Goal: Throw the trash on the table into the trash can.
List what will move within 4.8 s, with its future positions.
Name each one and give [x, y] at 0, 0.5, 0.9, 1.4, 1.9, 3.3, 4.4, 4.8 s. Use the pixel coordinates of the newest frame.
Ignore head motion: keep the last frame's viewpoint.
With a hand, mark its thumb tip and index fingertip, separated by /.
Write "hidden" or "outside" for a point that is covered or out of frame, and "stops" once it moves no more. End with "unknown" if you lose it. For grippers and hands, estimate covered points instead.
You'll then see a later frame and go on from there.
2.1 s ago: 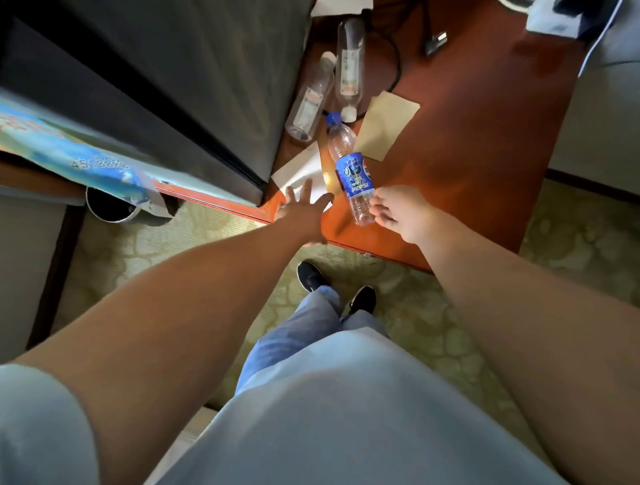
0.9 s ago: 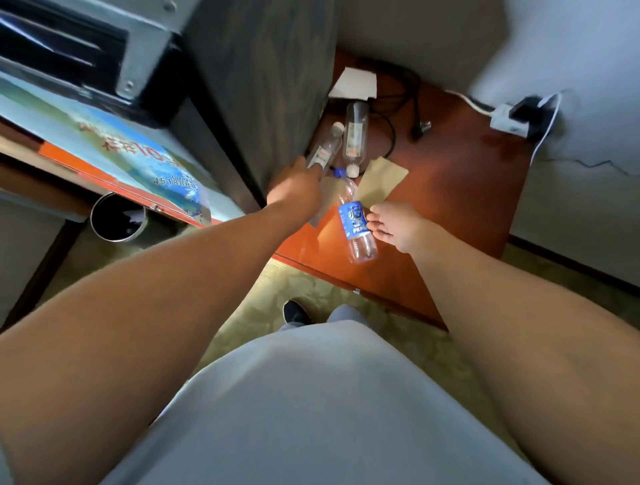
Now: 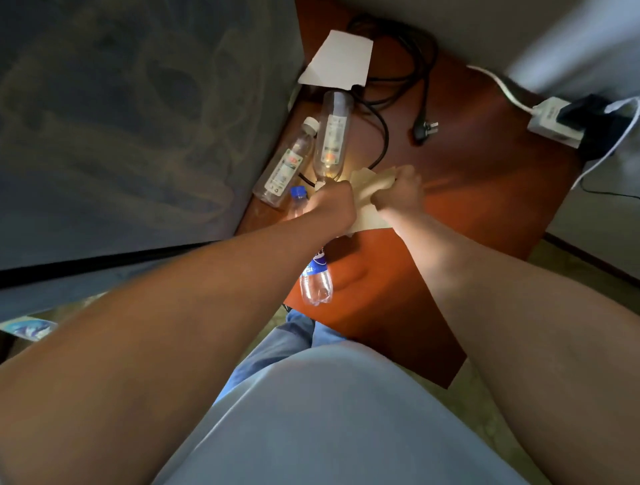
brown and white paper scraps: [367, 200] [368, 207] [367, 150] [356, 103] [352, 125] [141, 272] [77, 203] [113, 197]
left hand: [340, 202]/[341, 200] [342, 212]/[342, 198] [348, 134]/[334, 122] [323, 73]/[336, 78] [321, 123]/[319, 102] [5, 382]/outside outside [12, 214]/[15, 213]
right hand: [380, 199]/[393, 178] [382, 190]/[387, 182] [398, 126]/[397, 126] [383, 96]/[390, 89] [386, 130]/[388, 118] [38, 358]/[65, 317] outside [18, 194]/[14, 189]

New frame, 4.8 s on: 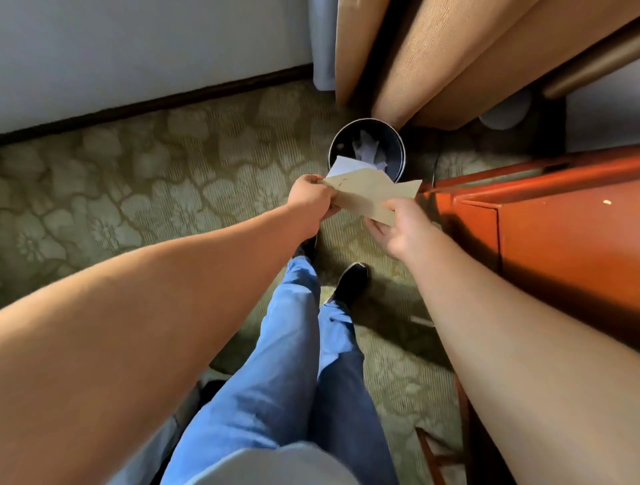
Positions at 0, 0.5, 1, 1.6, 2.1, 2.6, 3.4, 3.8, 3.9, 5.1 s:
brown and white paper scraps: [367, 191] [365, 160] stops
Pepsi bottle with blue label: outside outside outside outside outside outside outside outside outside [400, 416]
left hand: [333, 196]/[326, 182] [341, 181]/[334, 174] [351, 227]/[353, 219] [438, 481]/outside outside outside outside outside outside outside
right hand: [382, 208]/[383, 195] [376, 195]/[370, 195] [385, 232]/[382, 227] [482, 472]/[466, 440] outside outside outside outside outside outside

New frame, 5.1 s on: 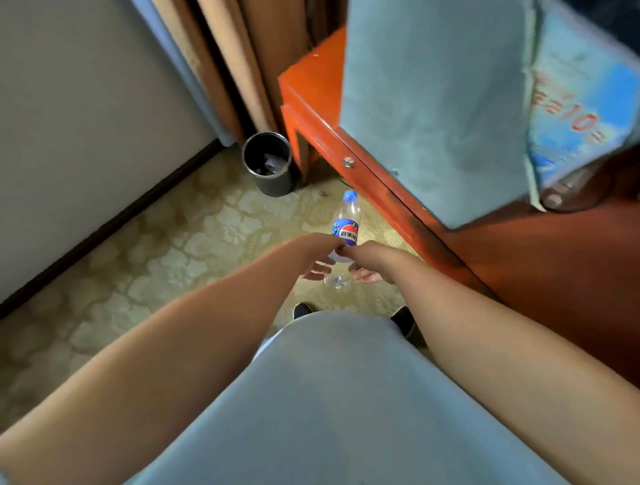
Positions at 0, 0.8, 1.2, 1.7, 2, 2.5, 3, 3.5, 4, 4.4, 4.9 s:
Pepsi bottle with blue label: [345, 235] [281, 178] [280, 169] [273, 166] [277, 162] stops
left hand: [346, 247]/[340, 254] [254, 141]/[259, 156] [236, 112]/[241, 117] [232, 110]/[236, 122] [242, 122]/[245, 127] [256, 103]/[263, 109] [272, 136]/[275, 145] [355, 227]/[356, 232] [486, 268]/[488, 271] [577, 241]/[567, 247] [621, 189]/[601, 180]
right hand: [335, 246]/[346, 261] [255, 141]/[258, 154] [241, 111]/[247, 126] [244, 115]/[248, 121] [260, 124]/[265, 130] [257, 100]/[261, 109] [287, 142]/[284, 150] [358, 234]/[354, 236] [485, 266]/[472, 267] [579, 243]/[564, 244] [606, 201]/[596, 199]

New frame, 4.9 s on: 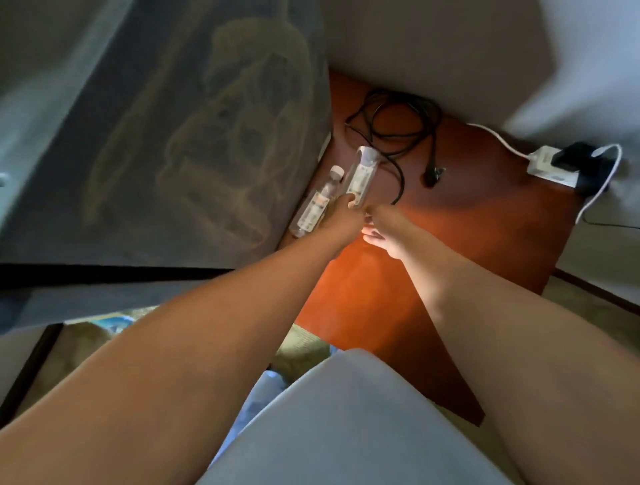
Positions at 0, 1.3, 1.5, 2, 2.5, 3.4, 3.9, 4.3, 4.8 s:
clear bottle with white cap: [360, 180] [345, 267] [324, 293] [235, 302] [151, 273] [156, 249] [150, 233] stops
left hand: [362, 205]/[356, 193] [325, 278]/[321, 258] [284, 331]/[284, 310] [141, 370]/[154, 355] [1, 339]/[29, 331] [3, 247]/[17, 246] [18, 231]/[25, 232] [16, 239]/[30, 239] outside/[11, 245]
right hand: [365, 215]/[359, 214] [326, 273]/[329, 276] [287, 322]/[294, 322] [133, 368]/[155, 359] outside/[29, 343] outside/[16, 254] [22, 225]/[34, 230] [17, 230]/[32, 232] outside

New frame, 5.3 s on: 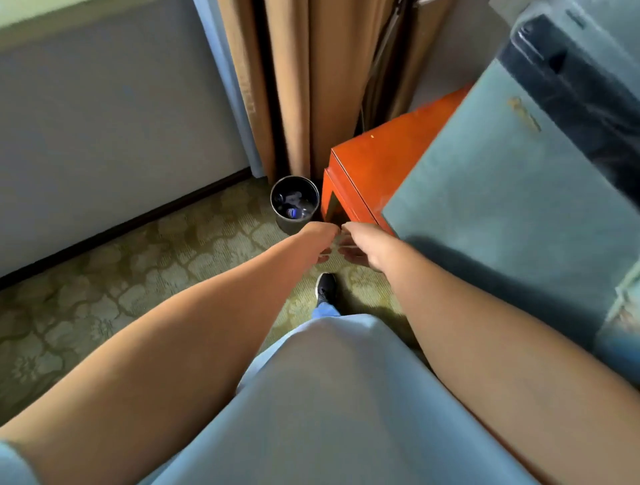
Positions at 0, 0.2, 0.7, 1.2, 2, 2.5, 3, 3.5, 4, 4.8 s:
clear bottle with white cap: [576, 327] [576, 327] [576, 327] [576, 327] [555, 320] [535, 333] [490, 359] [402, 341] [334, 278] [309, 220]
left hand: [337, 231]/[338, 235] [361, 285]/[362, 290] [473, 383]/[473, 388] [593, 400]/[581, 399] [586, 351]/[584, 348] [577, 359]/[573, 355] [536, 392]/[523, 388] [420, 388]/[414, 383] [331, 305]/[328, 308] [290, 190]/[295, 192]
right hand: [344, 230]/[338, 236] [366, 283]/[359, 290] [473, 374]/[468, 379] [606, 404]/[588, 398] [596, 363]/[578, 356] [595, 372]/[581, 369] [547, 404]/[537, 408] [421, 393]/[428, 397] [337, 306]/[335, 315] [297, 175]/[301, 187]

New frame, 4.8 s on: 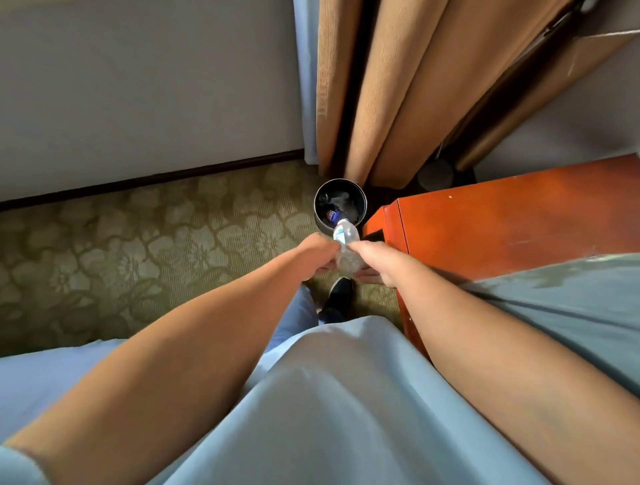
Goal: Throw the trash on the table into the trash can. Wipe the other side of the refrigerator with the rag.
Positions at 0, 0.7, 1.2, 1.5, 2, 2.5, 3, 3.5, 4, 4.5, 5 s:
clear bottle with white cap: [347, 246] [341, 212] [344, 206] [344, 206] [344, 206] [344, 206] [344, 206] [344, 206] [344, 206] [344, 206] hidden
left hand: [335, 251]/[339, 256] [340, 189]/[330, 190] [344, 200]/[342, 203] [352, 212]/[352, 215] [379, 218]/[375, 222] [482, 189]/[477, 202] outside unknown
right hand: [348, 242]/[349, 252] [340, 184]/[345, 199] [347, 197]/[350, 207] [361, 209]/[362, 216] [383, 217]/[382, 226] [487, 215]/[470, 201] outside unknown

